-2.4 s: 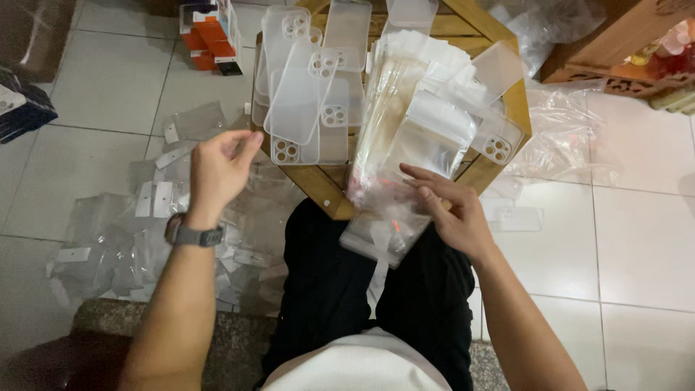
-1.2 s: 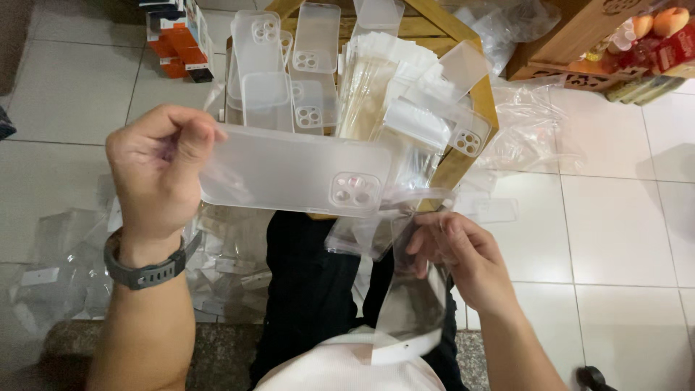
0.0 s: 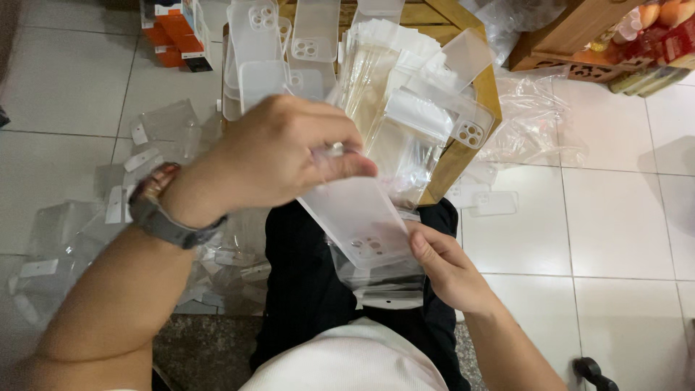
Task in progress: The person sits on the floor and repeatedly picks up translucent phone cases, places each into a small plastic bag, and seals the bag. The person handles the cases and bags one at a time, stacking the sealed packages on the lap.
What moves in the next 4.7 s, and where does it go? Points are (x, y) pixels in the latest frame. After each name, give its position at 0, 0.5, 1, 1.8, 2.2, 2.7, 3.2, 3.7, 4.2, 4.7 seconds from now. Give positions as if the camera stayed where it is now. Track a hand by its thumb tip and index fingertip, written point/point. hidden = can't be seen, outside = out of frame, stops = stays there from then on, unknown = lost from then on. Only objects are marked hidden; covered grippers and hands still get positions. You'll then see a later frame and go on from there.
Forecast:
translucent phone case: (352, 217) (379, 242) (378, 263) (388, 279) (388, 292) (374, 335) (361, 314) hidden hidden hidden
clear plastic bag with white header: (382, 266) (378, 259) (377, 266) (388, 269) (389, 276) (371, 331) (362, 314) hidden hidden hidden
translucent phone case: (264, 87) (264, 87) (264, 87) (264, 87) (264, 87) (264, 87) (264, 87) (264, 87) (268, 116) (339, 101)
clear plastic bag with white header: hidden hidden hidden hidden hidden (398, 153) (398, 153) (398, 153) (522, 215) (389, 268)
left hand: (369, 183)/(349, 168) (378, 218)/(372, 199) (377, 245)/(381, 221) (257, 135)/(280, 146) (365, 243)/(380, 237) (338, 281)/(371, 275) (329, 271)/(336, 269) (204, 172)/(203, 168) (250, 109)/(241, 113) (275, 104)/(261, 109)
right hand: (414, 237)/(384, 228) (427, 213)/(392, 202) (408, 219)/(381, 208) (438, 218)/(411, 200) (447, 216)/(417, 198) (421, 278)/(399, 275) (394, 283)/(389, 251) (395, 198)/(387, 185) (602, 226)/(573, 177) (409, 217)/(391, 201)

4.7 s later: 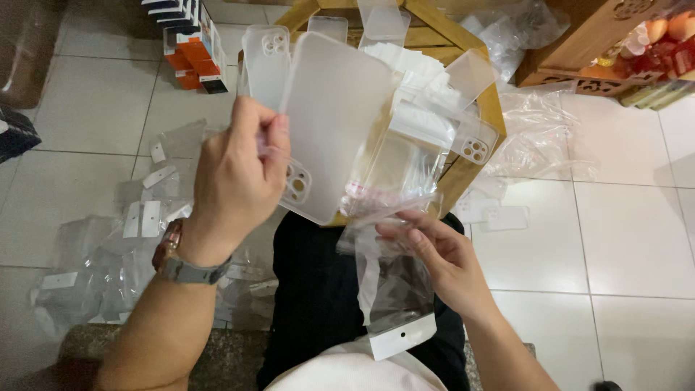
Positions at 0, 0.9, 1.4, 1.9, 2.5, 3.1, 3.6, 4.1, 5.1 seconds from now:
translucent phone case: (331, 128) (393, 232) (389, 278) (387, 278) (381, 287) (355, 302) (374, 349) (163, 272) hidden
clear plastic bag with white header: (393, 282) (393, 258) (387, 273) (384, 272) (377, 274) (348, 296) (359, 349) (192, 277) hidden
left hand: (284, 124)/(271, 129) (380, 192)/(381, 171) (383, 256)/(377, 231) (392, 243)/(393, 222) (262, 151)/(281, 174) (351, 253)/(375, 250) (321, 321)/(335, 326) (163, 259)/(161, 258) (205, 262)/(223, 274)
right hand: (415, 232)/(397, 216) (424, 234)/(401, 212) (419, 232)/(397, 214) (407, 248)/(393, 231) (434, 235)/(412, 220) (429, 246)/(404, 228) (422, 304)/(413, 296) (444, 238)/(447, 217) (502, 197)/(494, 187)

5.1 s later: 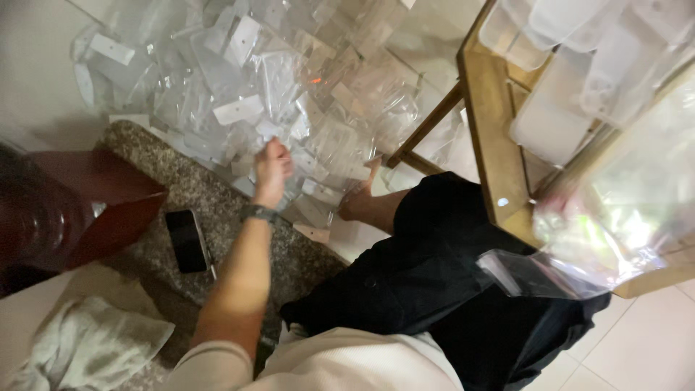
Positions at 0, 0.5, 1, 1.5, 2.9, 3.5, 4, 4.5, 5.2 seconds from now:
translucent phone case: (559, 16) (559, 16) outside (666, 277) (519, 331) (509, 333) (530, 348) (520, 342) (483, 335)
clear plastic bag with white header: hidden (600, 383) (554, 333) (575, 340) (561, 361) (554, 357) (584, 380) (571, 369) (521, 343)
left hand: (274, 128)/(285, 152) (394, 26)/(393, 44) outside (658, 171)/(653, 162) (570, 296)/(566, 287) (571, 309)/(592, 294) (581, 307)/(603, 295) (578, 291)/(579, 280) (455, 251)/(443, 226)
right hand: (672, 300)/(667, 280) outside/(671, 337) (589, 306)/(569, 279) (557, 298)/(549, 257) (533, 296)/(533, 267) (528, 294)/(531, 262) (536, 307)/(550, 273) (530, 302)/(527, 268) (558, 301)/(549, 269)

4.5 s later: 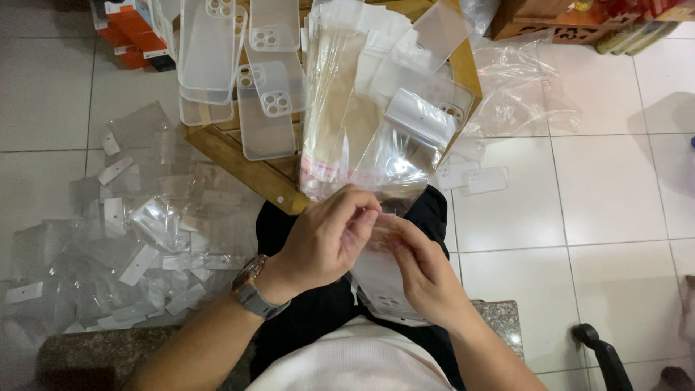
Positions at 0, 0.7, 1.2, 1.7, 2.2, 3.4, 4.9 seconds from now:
translucent phone case: (382, 277) (400, 289) (392, 296) (390, 296) (388, 298) (392, 297) (215, 267)
clear plastic bag with white header: (382, 272) (398, 276) (392, 282) (391, 289) (388, 291) (392, 282) (209, 282)
left hand: (372, 215)/(369, 208) (344, 244)/(323, 234) (310, 222)/(320, 219) (394, 236)/(397, 217) (389, 240)/(393, 222) (335, 224)/(356, 224) (169, 230)/(166, 216)
right hand: (393, 241)/(373, 220) (428, 223)/(408, 206) (412, 236)/(392, 216) (399, 249)/(384, 227) (395, 250)/(380, 228) (444, 227)/(425, 205) (375, 227)/(368, 194)

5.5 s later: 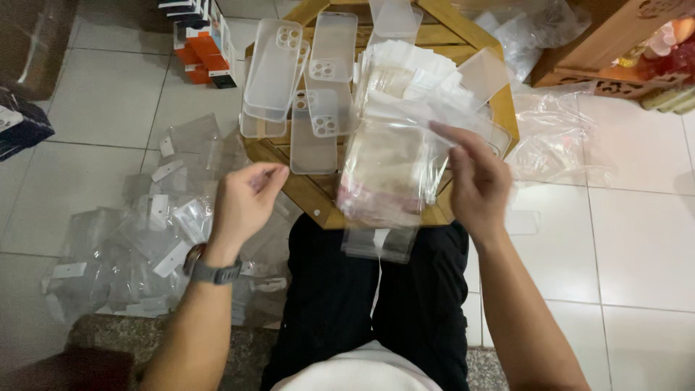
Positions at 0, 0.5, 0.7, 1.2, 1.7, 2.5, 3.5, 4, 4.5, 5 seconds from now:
translucent phone case: (329, 108) (331, 128) (328, 151) (388, 177) (430, 176) (394, 285) (396, 299) (392, 301) (401, 308) (377, 334)
clear plastic bag with white header: (434, 136) (461, 268) (426, 272) (430, 257) (395, 284) (396, 280) (395, 294) (392, 296) (404, 293) (378, 324)
left hand: (285, 172)/(282, 168) (317, 134)/(308, 136) (304, 159)/(301, 161) (333, 220)/(324, 215) (367, 220)/(353, 205) (380, 268)/(386, 239) (393, 245)/(394, 236) (395, 241)/(390, 240) (346, 228)/(364, 235) (360, 271)/(386, 262)
right hand: (456, 149)/(448, 132) (524, 227)/(491, 211) (496, 233)/(451, 228) (471, 245)/(453, 224) (425, 266)/(407, 236) (440, 248)/(406, 228) (407, 260)/(390, 245) (404, 264)/(393, 248) (474, 243)/(450, 227) (434, 280)/(414, 260)

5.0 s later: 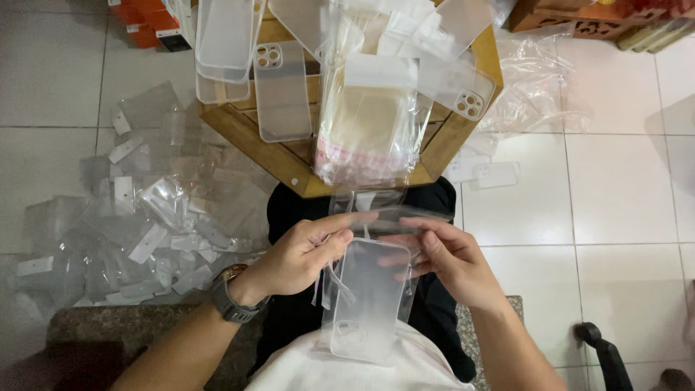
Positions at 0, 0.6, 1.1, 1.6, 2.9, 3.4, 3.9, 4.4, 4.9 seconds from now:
translucent phone case: (369, 300) (363, 310) (236, 241) hidden hidden hidden hidden hidden hidden
clear plastic bag with white header: (369, 288) (362, 310) (236, 255) hidden hidden hidden hidden hidden hidden
translucent phone case: (282, 91) (282, 91) (282, 91) (282, 91) (282, 119) (314, 147) (328, 147) (340, 135) (404, 238)
clear plastic bag with white header: (372, 119) (372, 119) (372, 119) (371, 119) (390, 123) (517, 45) outside (439, 206) (411, 250)
left hand: (347, 239)/(372, 226) (314, 263)/(326, 267) (179, 191)/(176, 182) (313, 143)/(264, 99) (197, 120)/(221, 129) (233, 130)/(253, 139) (283, 128)/(281, 134) (224, 78)/(240, 86) (431, 201)/(401, 184)
right hand: (422, 239)/(400, 222) (395, 276)/(388, 266) (384, 206)/(377, 186) (381, 183)/(375, 174) (396, 130)/(394, 131) (502, 79)/(500, 55) (672, 58)/(679, 3) (467, 208)/(455, 179) (448, 211)/(413, 200)

